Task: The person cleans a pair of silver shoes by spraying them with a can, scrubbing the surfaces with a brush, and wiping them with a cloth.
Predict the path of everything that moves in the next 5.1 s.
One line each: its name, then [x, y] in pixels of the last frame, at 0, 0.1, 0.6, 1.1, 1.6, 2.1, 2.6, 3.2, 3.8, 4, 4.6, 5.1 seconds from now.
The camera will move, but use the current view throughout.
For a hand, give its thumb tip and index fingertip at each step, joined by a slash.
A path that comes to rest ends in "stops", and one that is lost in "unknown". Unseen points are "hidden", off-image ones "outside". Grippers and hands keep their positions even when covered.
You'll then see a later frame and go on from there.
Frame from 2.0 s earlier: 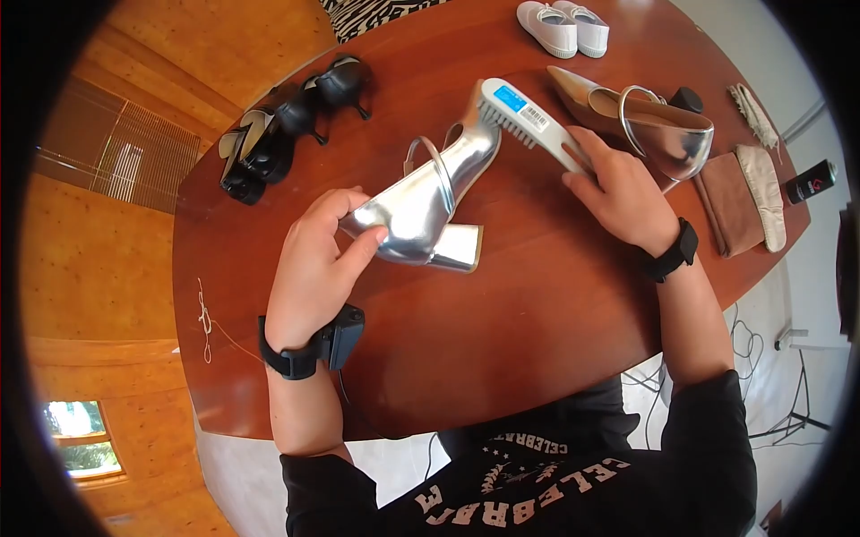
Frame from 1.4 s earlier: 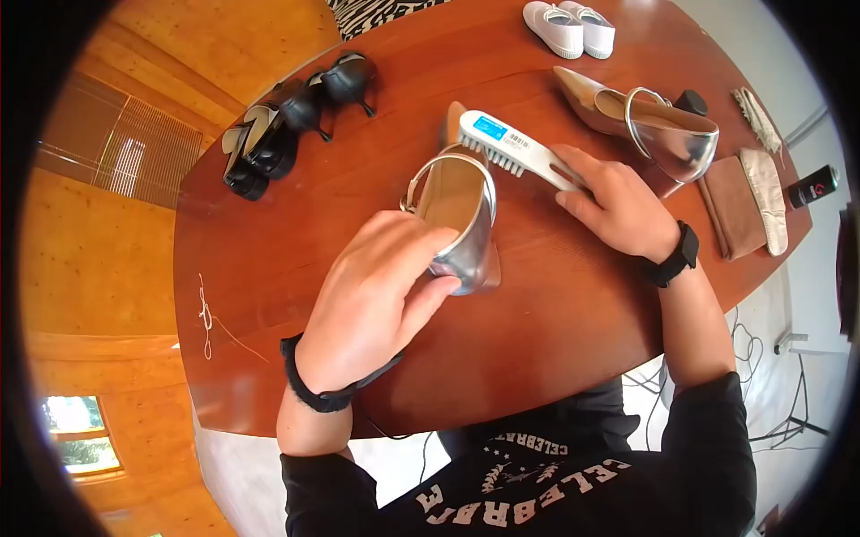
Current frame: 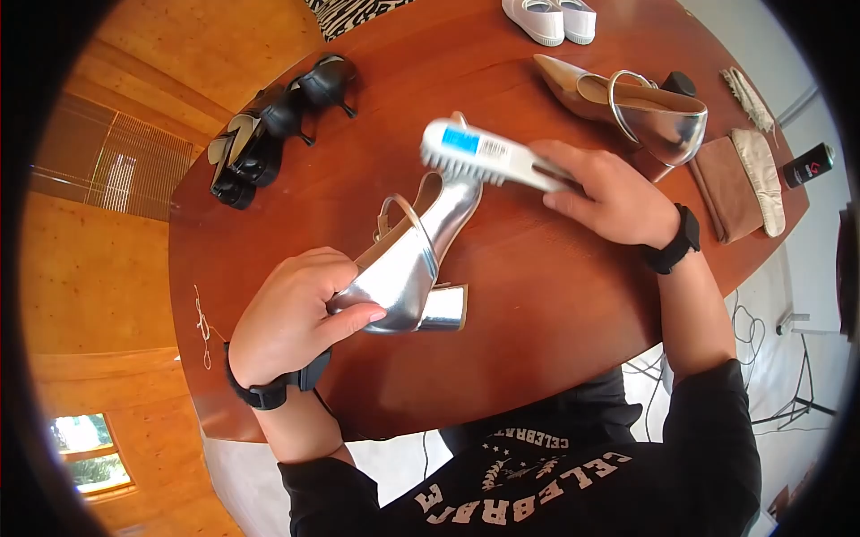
silver high-heeled shoe: [417, 248] [417, 248] [424, 244] [449, 249] [454, 246] [445, 225] [426, 232] [414, 222] [407, 237] [383, 260] [378, 284] [372, 292]
white shoe brush: [493, 156] [512, 130] [522, 124] [502, 147] [499, 150] [509, 135] [496, 152] [487, 159] [473, 171] [472, 193] [639, 228] [634, 305]
left hand: [381, 318]/[337, 306] [383, 319]/[339, 306] [399, 322]/[362, 300] [429, 347]/[419, 313] [451, 349]/[439, 317] [470, 351]/[460, 326] [477, 347]/[458, 332] [462, 333]/[460, 322] [483, 344]/[456, 336] [484, 336]/[452, 333] [489, 345]/[467, 317] [479, 333]/[469, 320]
right hand: [550, 198]/[532, 154] [556, 179]/[550, 141] [562, 175]/[555, 134] [552, 184]/[539, 144] [556, 187]/[538, 144] [558, 180]/[545, 138] [542, 191]/[525, 144] [533, 202]/[510, 151] [525, 211]/[507, 160] [526, 237]/[504, 183] [664, 301]/[665, 251] [655, 342]/[660, 317]

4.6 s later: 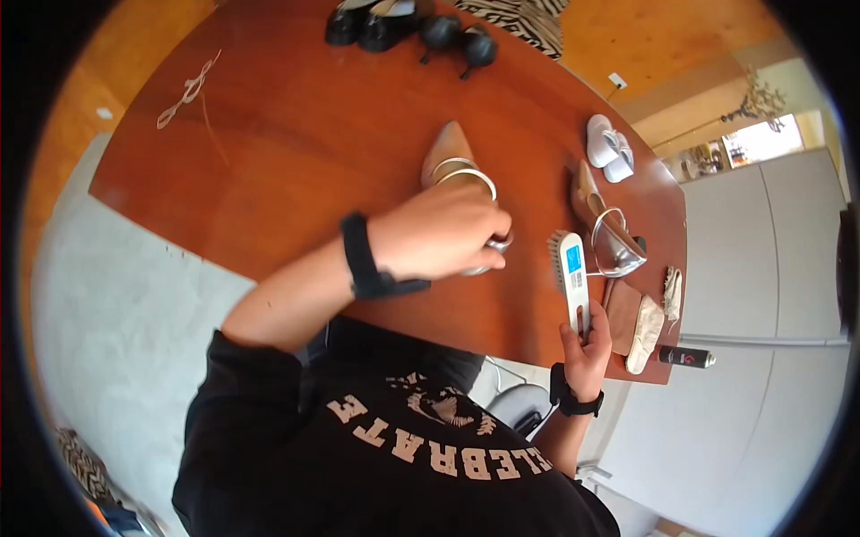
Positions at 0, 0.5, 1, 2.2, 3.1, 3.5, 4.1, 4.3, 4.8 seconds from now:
silver high-heeled shoe: [457, 183] [433, 183] [415, 208] [471, 216] [480, 219] stops
white shoe brush: [574, 279] [537, 323] [510, 321] [533, 289] [511, 271] [499, 268] [485, 279] [466, 293] [532, 255]
left hand: [491, 264]/[489, 241] [486, 254]/[479, 246] [495, 274]/[486, 261] [416, 271]/[417, 206] [435, 282]/[426, 229] [433, 282]/[428, 226] [429, 281]/[429, 227] [419, 279]/[427, 228] [426, 282]/[429, 227]
right hand: [562, 327]/[579, 302] [537, 355]/[550, 339] [540, 344]/[544, 338] [521, 333]/[538, 309] [516, 308]/[534, 279] [507, 304]/[519, 273] [500, 315]/[512, 280] [490, 323]/[499, 285] [536, 296]/[553, 275]

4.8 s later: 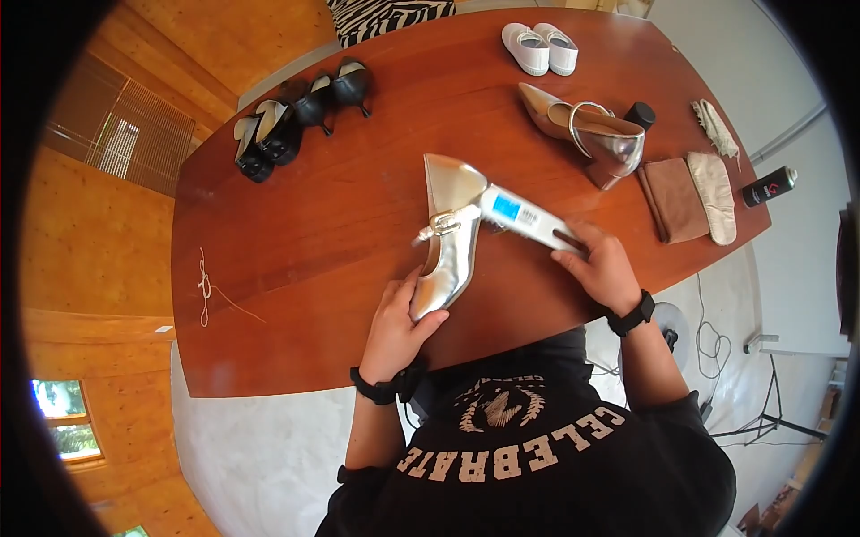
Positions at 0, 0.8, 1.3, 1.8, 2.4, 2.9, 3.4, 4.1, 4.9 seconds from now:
silver high-heeled shoe: [453, 230] [465, 247] [467, 248] [468, 247] [469, 248] [469, 248] [470, 249] [470, 248] [480, 256]
white shoe brush: [528, 219] [525, 214] [534, 199] [525, 214] [531, 204] [547, 213] [552, 232] [538, 208] [564, 222]
left hand: [445, 314]/[419, 267] [461, 327]/[427, 272] stops
right hand: [558, 255]/[562, 221] [549, 260]/[551, 226] [552, 248]/[558, 219] [550, 257]/[553, 223] [551, 252]/[559, 230] [553, 268]/[566, 266] [555, 285]/[571, 287] [551, 266]/[557, 250] [588, 266]/[580, 261]

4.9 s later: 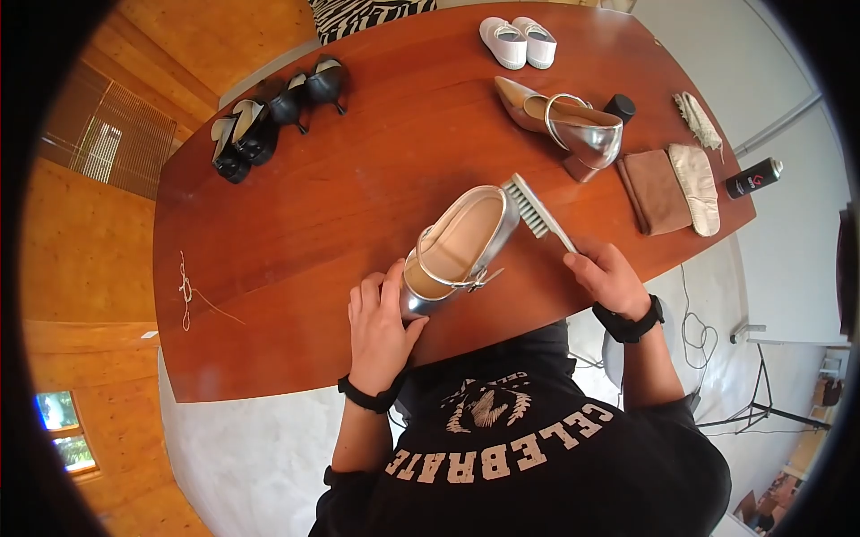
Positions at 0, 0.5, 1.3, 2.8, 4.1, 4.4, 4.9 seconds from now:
silver high-heeled shoe: [456, 251] [455, 250] [439, 258] [451, 255] [451, 297] [438, 297] [400, 306]
white shoe brush: [540, 215] [545, 224] [550, 222] [559, 244] [493, 231] [488, 209] [505, 210]
left hand: [416, 323]/[401, 262] [402, 315]/[393, 260] [500, 259]/[501, 244] [551, 288]/[521, 276] [446, 374]/[433, 367] [433, 359]/[401, 355] [321, 331]/[337, 325]
right hand: [566, 259]/[558, 254] [569, 267]/[567, 277] [581, 274]/[561, 265] [590, 295]/[575, 277] [528, 268]/[512, 228] [525, 242]/[514, 202] [530, 265]/[520, 219]

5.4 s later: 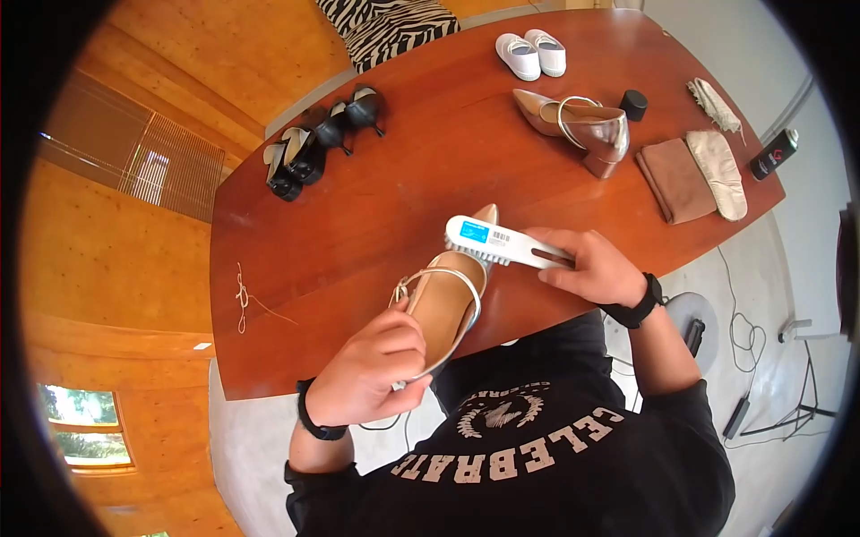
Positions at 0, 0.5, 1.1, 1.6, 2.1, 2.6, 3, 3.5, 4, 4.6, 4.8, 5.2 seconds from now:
silver high-heeled shoe: [447, 295] [456, 280] [333, 232] [340, 227] [343, 234] stops
silver high-heeled shoe: [575, 125] [575, 125] [575, 125] [575, 125] [575, 125] [575, 125] [578, 122] [573, 125] [517, 177] [477, 206] [475, 208] [464, 217]
white shoe brush: [500, 243] [526, 200] [584, 220] [598, 216] [663, 196] [684, 192] [678, 197] [672, 194] [678, 189] [586, 214] [560, 211] [526, 200]
left hand: [426, 379]/[403, 381] [440, 375]/[434, 371] [329, 254]/[318, 265] [338, 258]/[329, 262] [325, 270]/[295, 242] [534, 147]/[536, 79] [621, 135]/[594, 131] [613, 127]/[592, 130] [546, 213]/[530, 215] [457, 255]/[448, 254] [445, 254]/[440, 253] [439, 264]/[432, 266]
right hand: [547, 273]/[529, 231] [558, 238]/[556, 204] [609, 256]/[600, 228] [623, 251]/[609, 240] [669, 233]/[656, 222] [683, 222]/[675, 210] [679, 227]/[675, 213] [676, 227]/[673, 212] [676, 224]/[669, 213] [605, 243]/[605, 223] [582, 241]/[580, 212] [550, 226]/[545, 196]

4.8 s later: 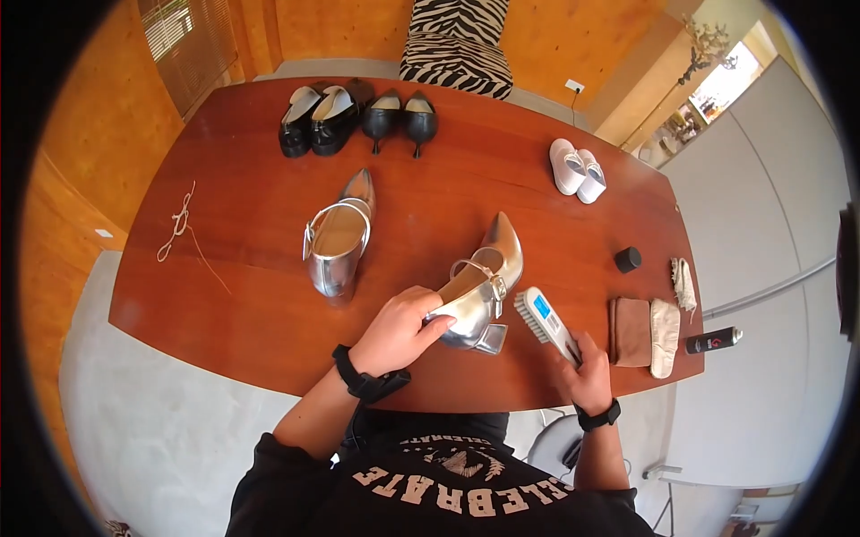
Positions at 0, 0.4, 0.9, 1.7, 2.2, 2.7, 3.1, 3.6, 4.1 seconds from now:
white shoe brush: [550, 325] [528, 302] [529, 299] [535, 271] [529, 264] [531, 248] [532, 265] [536, 246] [527, 238]
left hand: [452, 320]/[442, 314] [440, 327]/[428, 322] [437, 323]/[426, 320] [476, 342]/[452, 330] [491, 343]/[467, 333] [503, 342]/[489, 337] [481, 337]/[466, 332] [480, 339]/[464, 333] [471, 338]/[454, 331]
right hand: [557, 357]/[565, 333] [538, 334]/[545, 307] [539, 330]/[543, 296] [541, 304]/[541, 290] [535, 297]/[537, 278] [540, 281]/[540, 271] [545, 299]/[543, 278] [547, 276]/[548, 264] [537, 267]/[539, 254]

